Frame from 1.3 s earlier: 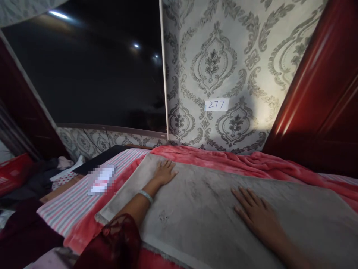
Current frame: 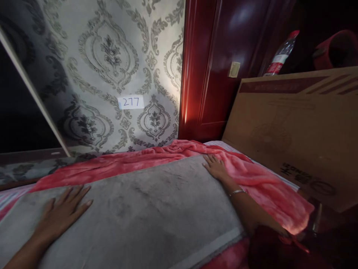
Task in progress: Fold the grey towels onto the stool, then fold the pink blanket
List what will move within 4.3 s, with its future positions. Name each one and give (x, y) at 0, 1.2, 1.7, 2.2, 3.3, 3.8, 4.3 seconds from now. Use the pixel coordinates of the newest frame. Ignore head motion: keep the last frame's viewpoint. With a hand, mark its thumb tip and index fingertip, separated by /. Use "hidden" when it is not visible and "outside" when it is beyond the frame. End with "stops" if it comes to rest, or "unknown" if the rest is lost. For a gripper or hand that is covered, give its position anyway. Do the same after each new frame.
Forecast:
grey towel: (140, 213) (140, 213) (140, 213) hidden (131, 243) (124, 246) (128, 256)
left hand: (86, 202)/(89, 184) (68, 214)/(72, 198) outside unknown
right hand: (202, 163)/(203, 157) (200, 191)/(197, 179) (201, 192)/(198, 180) (201, 193)/(199, 181) unknown

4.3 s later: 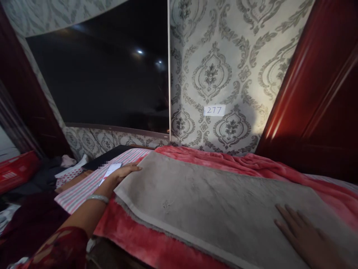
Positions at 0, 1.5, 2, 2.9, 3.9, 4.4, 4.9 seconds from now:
grey towel: (210, 202) (249, 213) (248, 217) (237, 210) (247, 219) (237, 215) (234, 212)
left hand: (143, 170)/(147, 168) (218, 195)/(222, 191) (228, 198)/(229, 190) (215, 234)/(224, 216) (195, 197)/(198, 184) (199, 171)/(197, 163) (203, 173)/(198, 164)

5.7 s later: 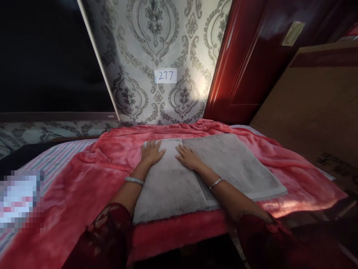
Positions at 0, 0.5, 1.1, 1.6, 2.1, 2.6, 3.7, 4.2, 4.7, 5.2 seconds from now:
left hand: (164, 149)/(160, 142) (168, 156)/(171, 148) (168, 161)/(169, 151) (173, 210)/(180, 186) (171, 210)/(181, 199) (176, 203)/(180, 198) (159, 200)/(159, 179) (177, 164)/(179, 151) (188, 157)/(187, 148) (189, 158)/(189, 148)
right hand: (176, 156)/(176, 147) (169, 191)/(163, 174) (188, 216)/(176, 206) (172, 156)/(169, 148) (150, 161)/(145, 152) (155, 144)/(154, 138) (161, 222)/(146, 194) (174, 255)/(160, 215) (205, 200)/(195, 189) (257, 167)/(256, 158)

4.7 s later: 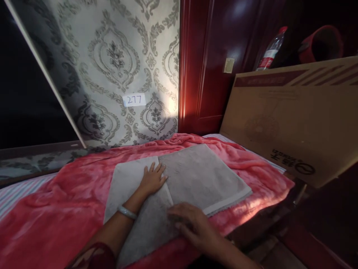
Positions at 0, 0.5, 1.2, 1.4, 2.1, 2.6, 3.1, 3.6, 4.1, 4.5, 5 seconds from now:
grey towel: (171, 191) (172, 188) (173, 188) (170, 189) (160, 194) (153, 193) (153, 198) (152, 199) (152, 198) stops
left hand: (165, 177)/(165, 167) (167, 178)/(166, 167) (166, 176)/(167, 168) (163, 168)/(165, 165) (150, 164)/(150, 160) (134, 165)/(139, 157) unknown
right hand: (175, 226)/(165, 215) (228, 175)/(227, 167) (228, 171)/(223, 170) (223, 159)/(215, 164) (144, 242)/(142, 210) (135, 224)/(126, 218) (120, 249)/(119, 246) (110, 263)/(109, 254) (110, 261)/(108, 257) (107, 263)/(110, 257) unknown

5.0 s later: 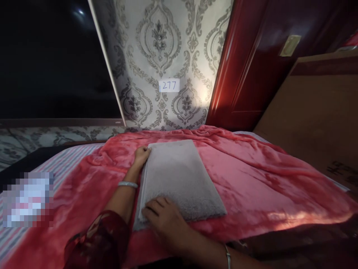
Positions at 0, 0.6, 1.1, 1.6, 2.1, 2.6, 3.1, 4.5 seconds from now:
left hand: (150, 148)/(148, 153) (151, 153)/(148, 155) (155, 155)/(150, 158) (155, 167)/(146, 167) (153, 168)/(144, 172) (148, 171)/(143, 174) (149, 180)/(140, 185) (167, 160)/(163, 151)

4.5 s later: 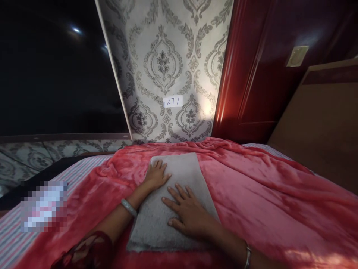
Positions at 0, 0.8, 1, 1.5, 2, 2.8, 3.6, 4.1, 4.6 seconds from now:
grey towel: (173, 196) (173, 196) (173, 196) (173, 196) (173, 196) (179, 197) (176, 200) (172, 161) (177, 202)
left hand: (170, 174)/(167, 164) (171, 169)/(168, 160) (171, 169)/(168, 160) (171, 170)/(168, 161) (170, 197)/(172, 180) (156, 180)/(154, 170) (157, 167)/(155, 169) (147, 134)/(145, 134) unknown
right hand: (166, 225)/(161, 200) (181, 165)/(184, 157) (183, 165)/(186, 158) (193, 184)/(193, 172) (179, 227)/(173, 203) (214, 216)/(207, 199) (193, 166)/(192, 166) (195, 134)/(197, 132) (217, 214)/(205, 207)

